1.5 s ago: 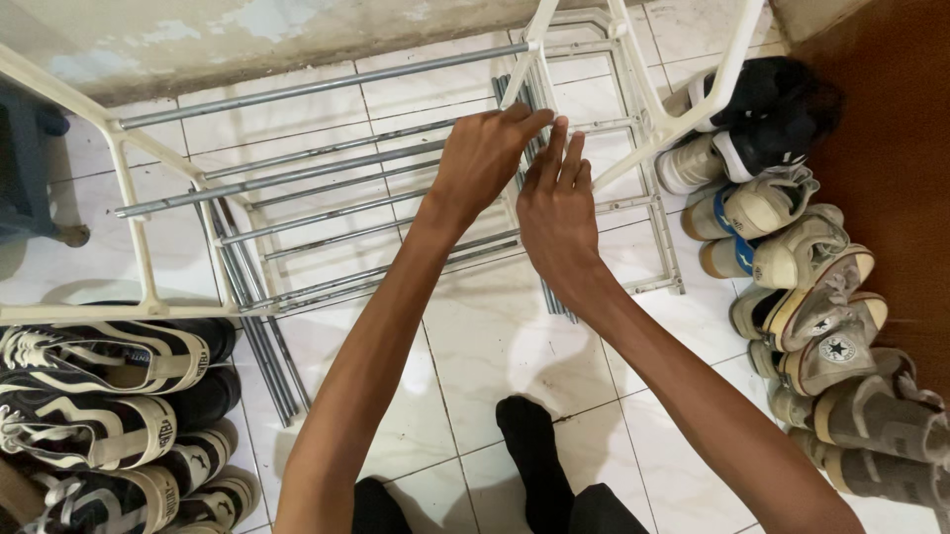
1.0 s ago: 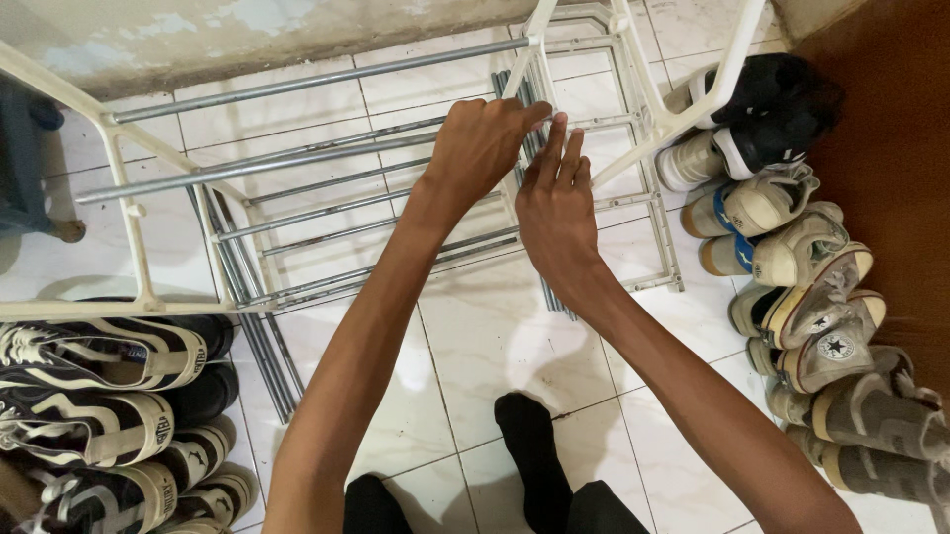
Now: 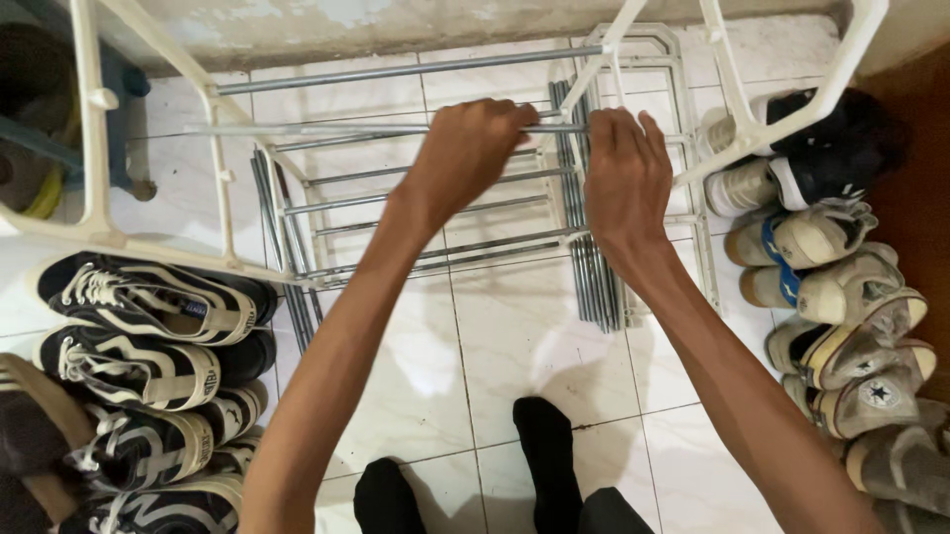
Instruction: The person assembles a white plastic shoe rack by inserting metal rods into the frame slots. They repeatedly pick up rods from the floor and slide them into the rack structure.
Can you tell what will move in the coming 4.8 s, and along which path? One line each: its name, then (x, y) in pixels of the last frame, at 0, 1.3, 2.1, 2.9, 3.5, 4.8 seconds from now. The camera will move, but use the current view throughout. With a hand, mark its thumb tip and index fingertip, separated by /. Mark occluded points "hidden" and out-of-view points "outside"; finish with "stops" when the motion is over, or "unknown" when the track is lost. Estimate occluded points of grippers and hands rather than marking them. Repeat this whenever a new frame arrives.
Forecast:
grey metal rod: (389, 129) (281, 229) (255, 281) (272, 181) (275, 107) (282, 205)
white plastic shoe rack: (423, 193) (423, 193) (403, 195) (411, 126) (405, 77) (395, 93)
left hand: (528, 135)/(531, 121) (266, 269)/(250, 243) (209, 290)/(180, 276) (214, 182)/(188, 174) (221, 102)/(197, 93) (243, 246)/(233, 237)
right hand: (605, 142)/(596, 118) (394, 135)/(376, 130) (381, 205)/(373, 207) (384, 124)/(385, 128) (397, 72)/(394, 76) (337, 167)/(354, 152)

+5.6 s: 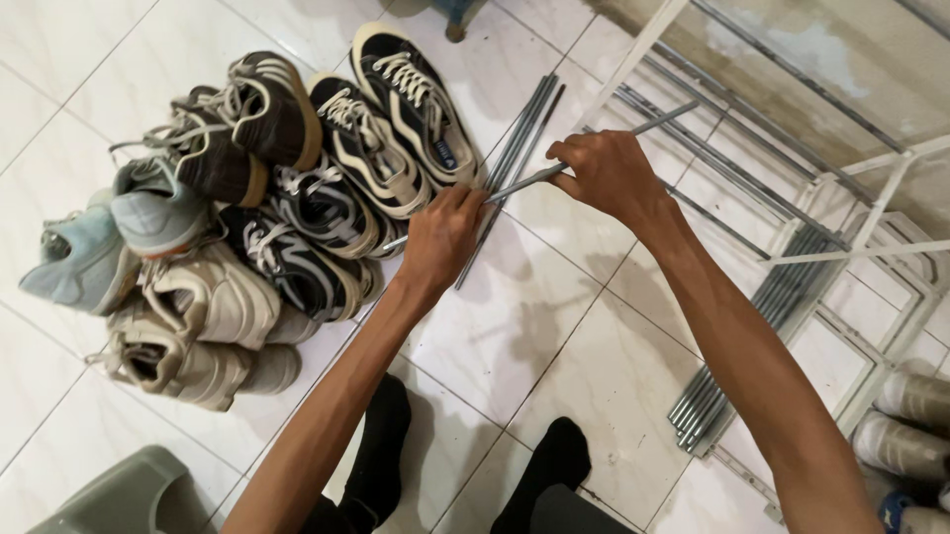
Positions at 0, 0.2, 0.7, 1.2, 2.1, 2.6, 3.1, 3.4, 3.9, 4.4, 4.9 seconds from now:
grey metal rod: (534, 178) (508, 181) (510, 152) (531, 168) (517, 173) (525, 166) (525, 166) (525, 166) hidden hidden hidden
grey metal rod: outside outside outside outside outside outside outside outside outside outside (882, 101)
white plastic shoe rack: (757, 133) (757, 133) (757, 133) (757, 133) (757, 133) (757, 133) (757, 133) (743, 160) (727, 185) (762, 187) (755, 184)
left hand: (485, 209)/(482, 198) (459, 217)/(456, 206) (479, 216)/(469, 218) (503, 219)/(497, 221) (501, 218)/(503, 198) (533, 211)/(539, 184) (600, 142)/(598, 112) (608, 131)/(604, 96) (676, 147)/(671, 135) (695, 86)/(710, 41) (653, 75)/(671, 18)
right hand: (549, 179)/(556, 161) (521, 180)/(525, 164) (514, 167)/(509, 153) (522, 176)/(530, 160) (521, 184)/(531, 162) (558, 154)/(564, 143) (659, 120)/(665, 104) (651, 138)/(650, 127) (620, 194)/(629, 182) (733, 101)/(746, 97) (744, 59)/(749, 38)

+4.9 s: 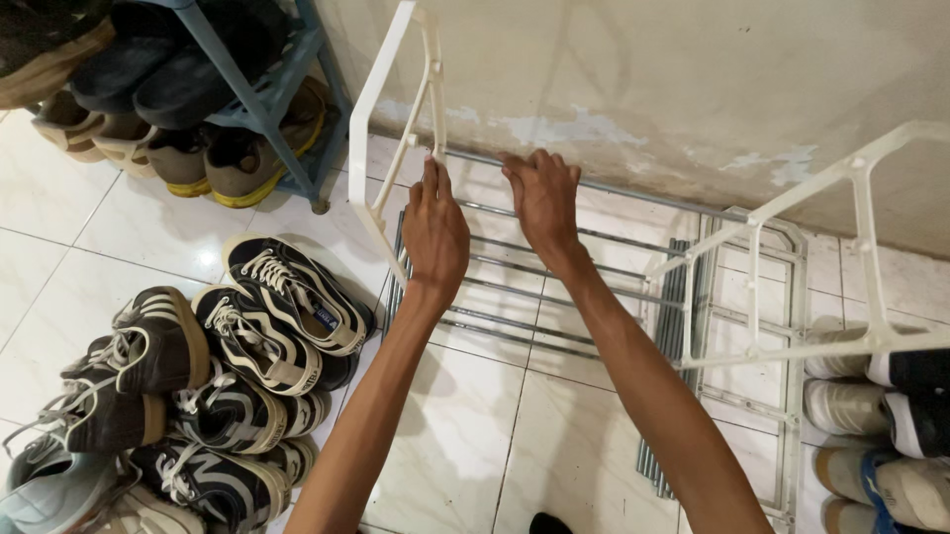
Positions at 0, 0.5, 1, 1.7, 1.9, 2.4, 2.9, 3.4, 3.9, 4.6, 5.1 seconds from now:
grey metal rod: (594, 185) (590, 202) (590, 201) (596, 203) (588, 202) (592, 203) (597, 206) (604, 208) (611, 215) (616, 215) (607, 218)
white plastic shoe rack: (564, 260) (562, 274) (563, 275) (564, 278) (560, 276) (563, 278) (567, 283) (570, 282) (583, 288) (590, 287) (582, 291)
left hand: (443, 207)/(435, 165) (449, 199)/(432, 162) (435, 219)/(434, 165) (432, 219)/(434, 163) (435, 216)/(432, 164) (434, 217)/(432, 165) (439, 214)/(437, 163) (547, 224)/(576, 183) (613, 228)/(634, 218) (632, 233)/(639, 221) (631, 232)/(624, 225)
right hand: (505, 173)/(501, 158) (475, 184)/(479, 166) (448, 170)/(452, 164) (446, 166)/(454, 167) (446, 175)/(449, 160) (448, 171)/(451, 162) (468, 174)/(475, 167) (609, 218)/(620, 207) (637, 226)/(644, 223) (635, 233)/(654, 221) (639, 228)/(645, 235)

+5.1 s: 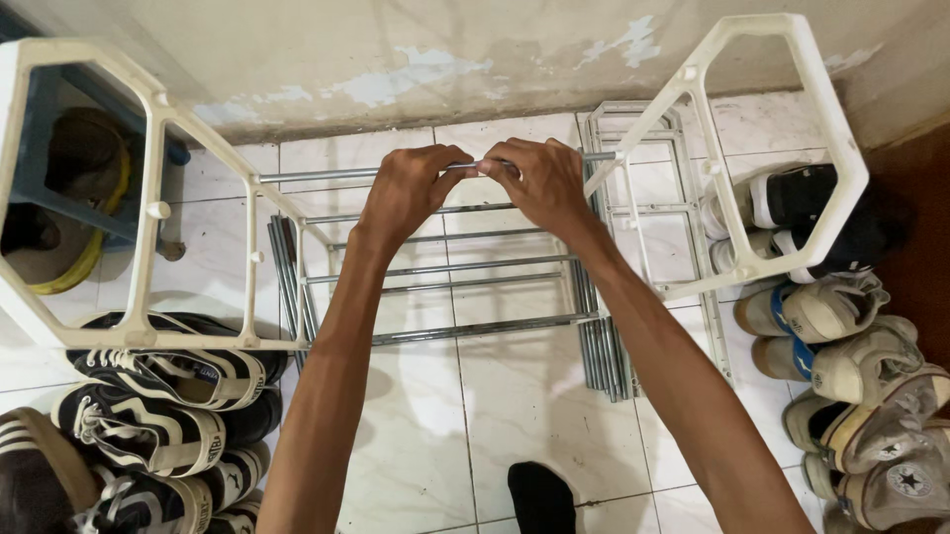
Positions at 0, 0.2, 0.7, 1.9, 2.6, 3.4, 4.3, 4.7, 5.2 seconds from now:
grey metal rod: (436, 168) (437, 168) (436, 167) (434, 174) (428, 169) (411, 179) (411, 178) (402, 187) (407, 176)
white plastic shoe rack: (445, 252) (445, 252) (443, 250) (439, 256) (434, 259) (416, 266) stops
left hand: (471, 171)/(463, 166) (471, 170)/(464, 165) (461, 170)/(461, 162) (443, 181)/(449, 170) (400, 161)/(394, 155) (242, 241)/(195, 196) (245, 246)/(205, 198) (250, 250)/(202, 202) (252, 251)/(203, 202)
right hand: (478, 164)/(490, 168) (480, 164)/(496, 174) (472, 170)/(486, 161) (459, 183)/(460, 171) (439, 124)/(455, 136) (238, 207)/(233, 185) (233, 196)/(246, 187) (234, 205)/(232, 202) (229, 202)/(241, 191)

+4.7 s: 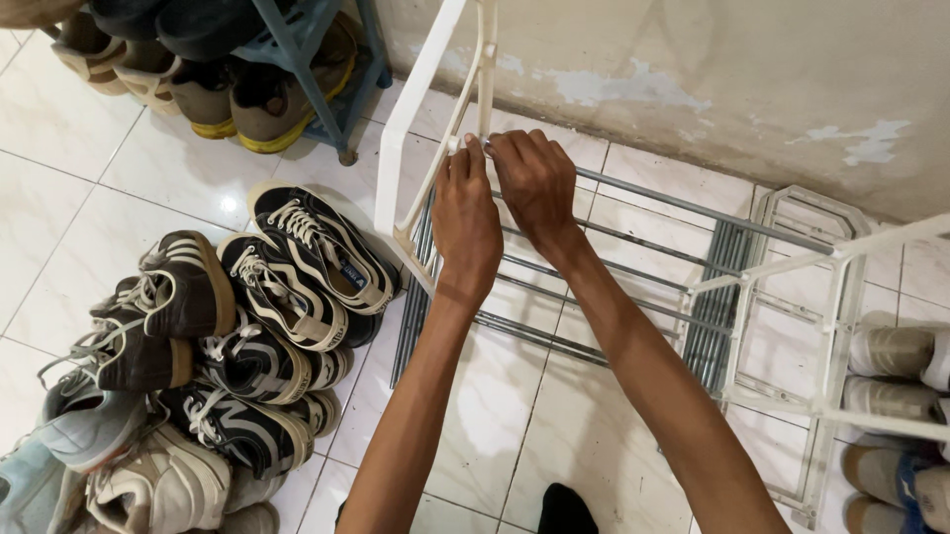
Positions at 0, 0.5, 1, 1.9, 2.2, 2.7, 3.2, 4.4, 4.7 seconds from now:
left hand: (475, 192)/(466, 136) (477, 193)/(470, 136) (475, 190)/(464, 135) (475, 202)/(470, 138) (475, 197)/(467, 137) (474, 194)/(465, 136) (475, 195)/(466, 139) (478, 176)/(464, 132) (481, 174)/(472, 126)
right hand: (492, 150)/(495, 147) (487, 145)/(495, 141) (487, 150)/(492, 139) (485, 146)/(488, 142) (488, 150)/(494, 142) (487, 150)/(491, 139) (485, 150)/(497, 147) (486, 169)/(491, 161) (506, 170)/(513, 156)

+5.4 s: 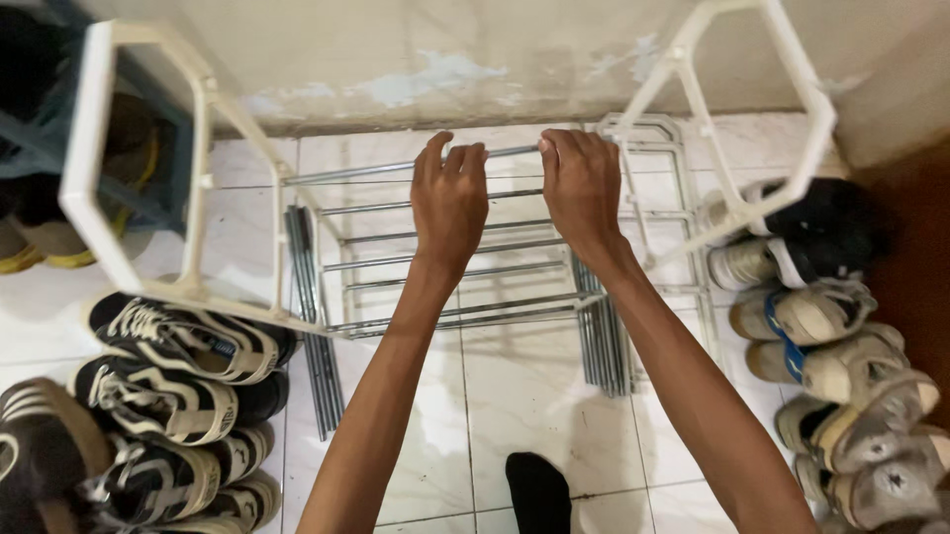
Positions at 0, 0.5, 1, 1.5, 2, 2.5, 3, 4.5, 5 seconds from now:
grey metal rod: (445, 160) (465, 159) (459, 184) (458, 190) (455, 198) (457, 187) (460, 183) (448, 204) (441, 231)
white plastic shoe rack: (457, 245) (466, 245) (464, 261) (463, 263) (464, 265) (464, 264) (464, 263) (461, 254) (461, 254)
left hand: (476, 159)/(476, 149) (583, 163)/(599, 138) (616, 157)/(623, 147) (625, 145)/(618, 146) (616, 153)/(616, 151) (622, 149)/(622, 144) (625, 152)/(620, 134) (571, 196)/(565, 196) (444, 229)/(449, 206)
right hand: (543, 142)/(543, 139) (604, 197)/(638, 145) (605, 210)/(645, 154) (602, 209)/(640, 152) (604, 210)/(641, 154) (605, 212)/(641, 152) (606, 210)/(642, 153) (587, 214)/(580, 170) (568, 229)/(561, 218)

